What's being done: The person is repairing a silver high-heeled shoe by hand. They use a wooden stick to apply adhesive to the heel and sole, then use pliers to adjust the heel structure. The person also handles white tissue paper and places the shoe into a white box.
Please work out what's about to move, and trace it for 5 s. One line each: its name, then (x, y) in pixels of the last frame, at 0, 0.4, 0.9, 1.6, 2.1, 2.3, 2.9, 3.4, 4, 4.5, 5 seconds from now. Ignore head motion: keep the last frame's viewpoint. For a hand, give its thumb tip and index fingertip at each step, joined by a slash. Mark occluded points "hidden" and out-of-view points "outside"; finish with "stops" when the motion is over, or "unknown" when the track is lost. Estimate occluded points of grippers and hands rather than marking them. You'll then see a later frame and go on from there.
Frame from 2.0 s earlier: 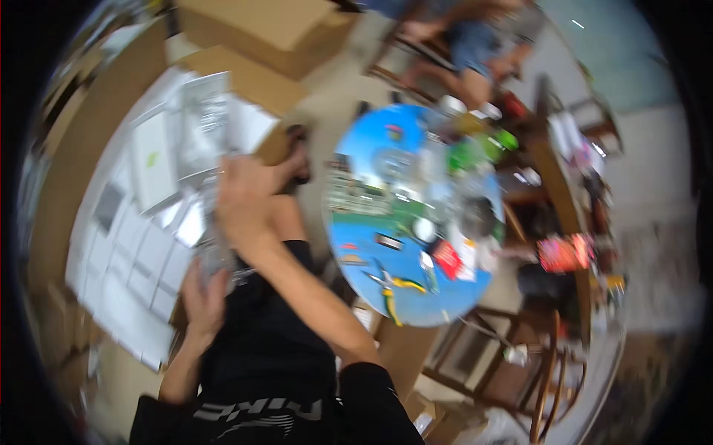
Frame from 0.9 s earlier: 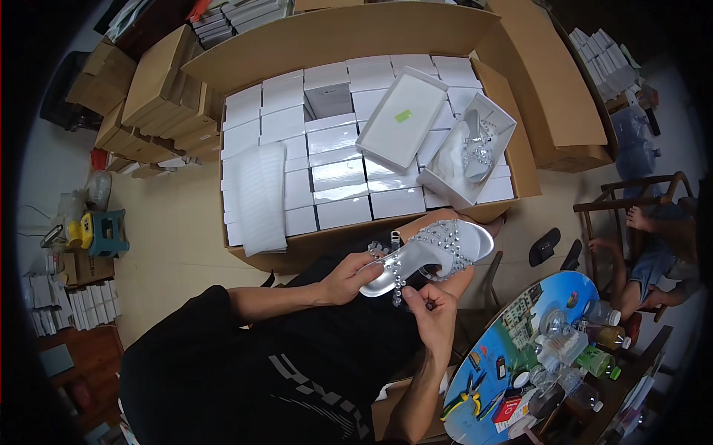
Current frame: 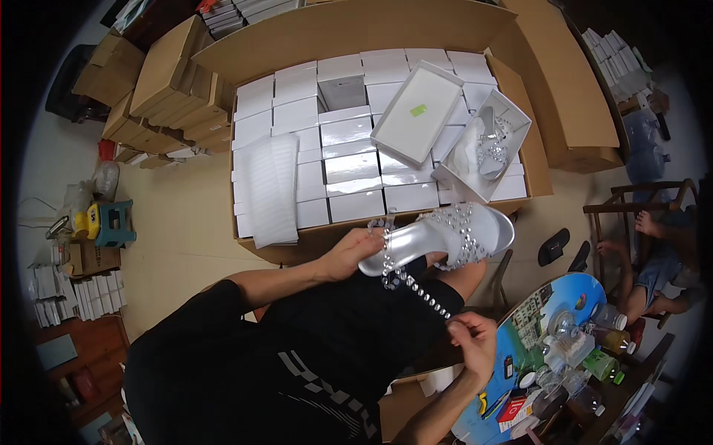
silver studded high-heeled sandal: (435, 238) (434, 243) (441, 285) (457, 261) (441, 260) (429, 282) (429, 298) (437, 308) (418, 309) (438, 311) (448, 309)
translucent white shoe bag: (466, 156) (466, 156) (466, 156) (466, 156) (458, 137) (464, 134) (529, 191) (422, 218) (425, 240) (442, 236) (436, 234)
left hand: (382, 242)/(397, 249) (371, 228)/(391, 241) (404, 280)/(399, 285) (407, 273)/(420, 265) (447, 148)/(453, 139) (466, 114)/(454, 112) (553, 140)/(548, 142) (399, 194)/(404, 179) (441, 181)/(459, 176) (403, 240)/(420, 233) (373, 288)/(382, 279)
right hand: (447, 324)/(447, 322) (460, 313)/(456, 305) (427, 301)/(428, 280) (413, 285)/(434, 259) (415, 296)/(434, 281) (412, 313)/(433, 295) (411, 329)/(432, 310) (400, 343)/(407, 323) (389, 342)/(392, 326) (402, 345)/(419, 323) (415, 346)/(431, 324)

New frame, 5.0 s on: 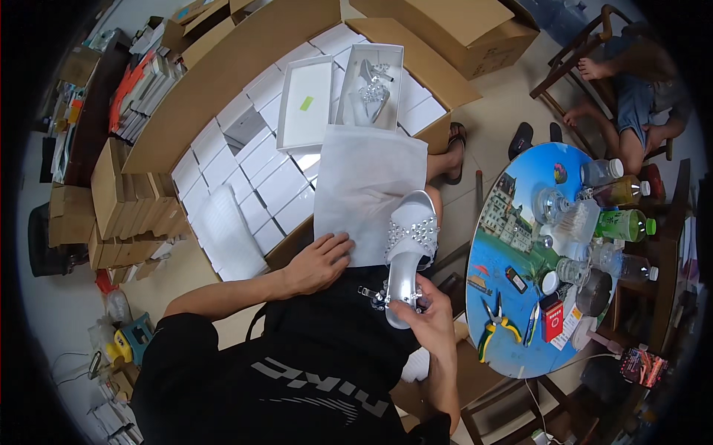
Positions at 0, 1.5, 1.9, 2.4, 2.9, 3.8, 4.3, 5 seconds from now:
silver studded high-heeled sandal: (408, 254) (379, 292) (375, 298) (372, 291) (369, 278) (359, 283) (379, 254) hidden
translucent white shoe bag: (365, 194) (361, 219) (348, 196) (395, 134) (381, 189) (380, 187) (382, 207) (378, 201)
left hand: (341, 271)/(344, 259) (353, 163)/(347, 152) (343, 127)/(341, 116) (357, 195)/(363, 191) (346, 242)/(349, 236) (322, 227)/(333, 220) (336, 264)/(354, 257) (333, 270)/(353, 259)
right hand: (392, 304)/(403, 277) (393, 341)/(390, 311) (376, 342)/(369, 320) (373, 339)/(368, 317) (371, 325)/(362, 303) (363, 329)/(366, 310) (367, 258)/(398, 229) (345, 236)/(362, 217)

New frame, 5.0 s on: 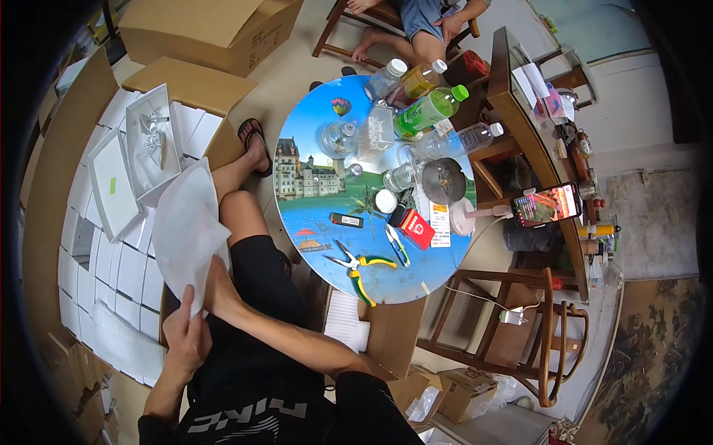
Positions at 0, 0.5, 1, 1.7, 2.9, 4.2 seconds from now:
silver studded high-heeled sandal: (153, 138) (153, 138) (153, 138) (153, 138) (185, 310) (226, 310)
translucent white shoe bag: (192, 234) (176, 250) (142, 276) (124, 312) stops
left hand: (192, 316)/(193, 296) (186, 317)/(182, 295) (131, 299)/(136, 281) (133, 221)/(119, 211) (184, 324)/(193, 295) (211, 324)/(213, 319)
right hand: (184, 281)/(187, 256) (167, 267)/(182, 220) (164, 297)/(158, 257) (242, 274)/(253, 233) (178, 280)/(167, 253) (225, 324)/(223, 309)

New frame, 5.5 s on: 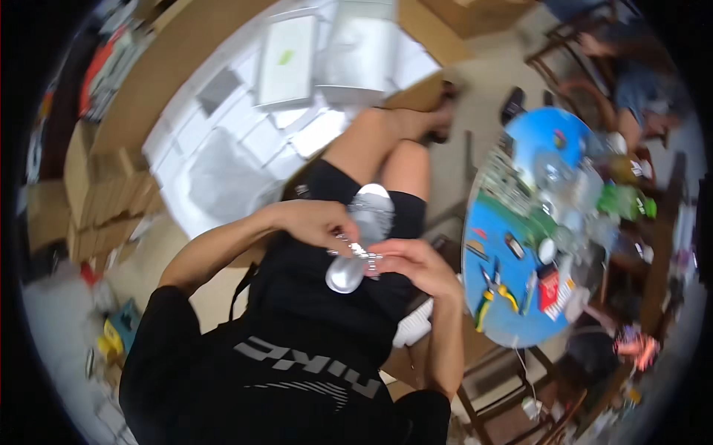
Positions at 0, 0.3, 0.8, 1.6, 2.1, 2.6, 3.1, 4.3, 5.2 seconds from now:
silver studded high-heeled sandal: (360, 238) (351, 237) (349, 232) (346, 234) (337, 212) (342, 212) (349, 185) (368, 232) (365, 211)
left hand: (347, 257)/(347, 252) (360, 256)/(355, 256) (354, 243)/(345, 247) (305, 166)/(300, 183) (340, 217)/(358, 248) (366, 239)/(344, 255) (358, 264)/(337, 231) (378, 227)/(369, 250) (362, 223)/(383, 230)
right hand: (380, 264)/(368, 255) (372, 256)/(367, 251) (374, 256)/(369, 255) (392, 270)/(381, 254) (409, 244)/(402, 211) (426, 238)/(417, 214) (383, 232)/(382, 237) (431, 256)/(428, 239) (421, 184)/(398, 183)

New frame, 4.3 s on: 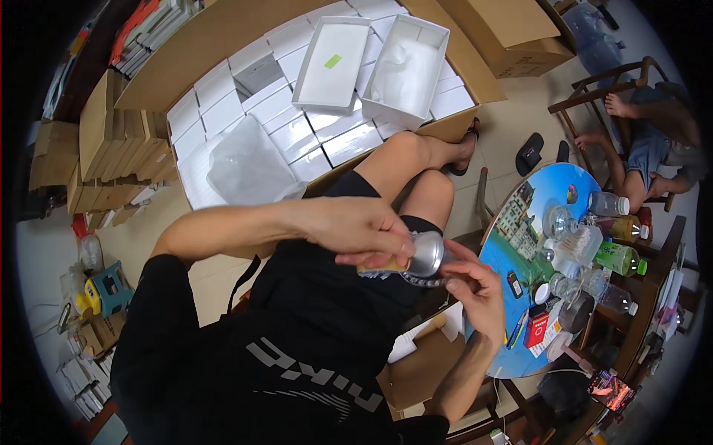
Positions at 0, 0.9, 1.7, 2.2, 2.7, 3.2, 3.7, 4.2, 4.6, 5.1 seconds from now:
silver studded high-heeled sandal: (413, 256) (404, 233) (404, 254) (420, 231) (428, 225) (419, 219) (401, 209) (410, 211) (406, 229) (385, 246)
small white tissue piece: hidden hidden hidden (416, 246) (434, 269) (393, 249) (485, 242) (402, 226) (426, 213) (399, 250)
left hand: (410, 250)/(394, 268) (390, 241)/(406, 251) (379, 262)/(374, 271) (383, 267)/(374, 256) (382, 257)/(376, 240) (367, 235)/(377, 235) (347, 210)/(377, 219) (375, 250)/(366, 241) (384, 266)/(370, 256) (347, 258)/(349, 237)
right hand: (445, 283)/(445, 267) (447, 215)/(425, 209) (384, 278)/(383, 265) (416, 265)/(428, 257) (446, 274)/(446, 246) (419, 268)/(411, 243) (478, 243)/(494, 240) (417, 244)/(424, 232) (443, 214)/(451, 204) (478, 305)/(511, 297)

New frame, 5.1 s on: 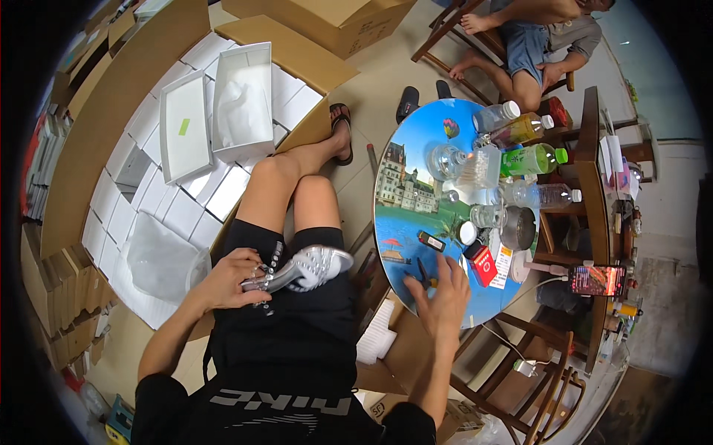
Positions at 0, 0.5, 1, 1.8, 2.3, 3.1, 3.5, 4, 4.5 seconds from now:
small white tissue piece: (315, 267) (309, 286) (315, 281) (315, 281) (315, 281) (315, 281) (315, 281) (315, 281) (303, 282)
yellow and green pliers: (428, 283) (447, 296) (446, 230) (442, 227) (440, 234) (441, 239) (442, 239) (470, 243) (468, 235)
left hand: (270, 298)/(263, 279) (248, 293)/(249, 279) (396, 195)/(402, 188) (403, 194)/(404, 190) (420, 198)/(417, 207) (423, 204)/(418, 212) (424, 204)/(419, 212) (278, 223)/(283, 222) (241, 301)/(250, 270)
right hand: (411, 281)/(440, 258) (429, 298)/(451, 288) (447, 251)/(461, 226) (443, 251)/(457, 224) (442, 258)/(457, 226) (440, 263)/(457, 232) (443, 261)/(458, 233) (461, 261)/(474, 240) (456, 250)/(473, 230)

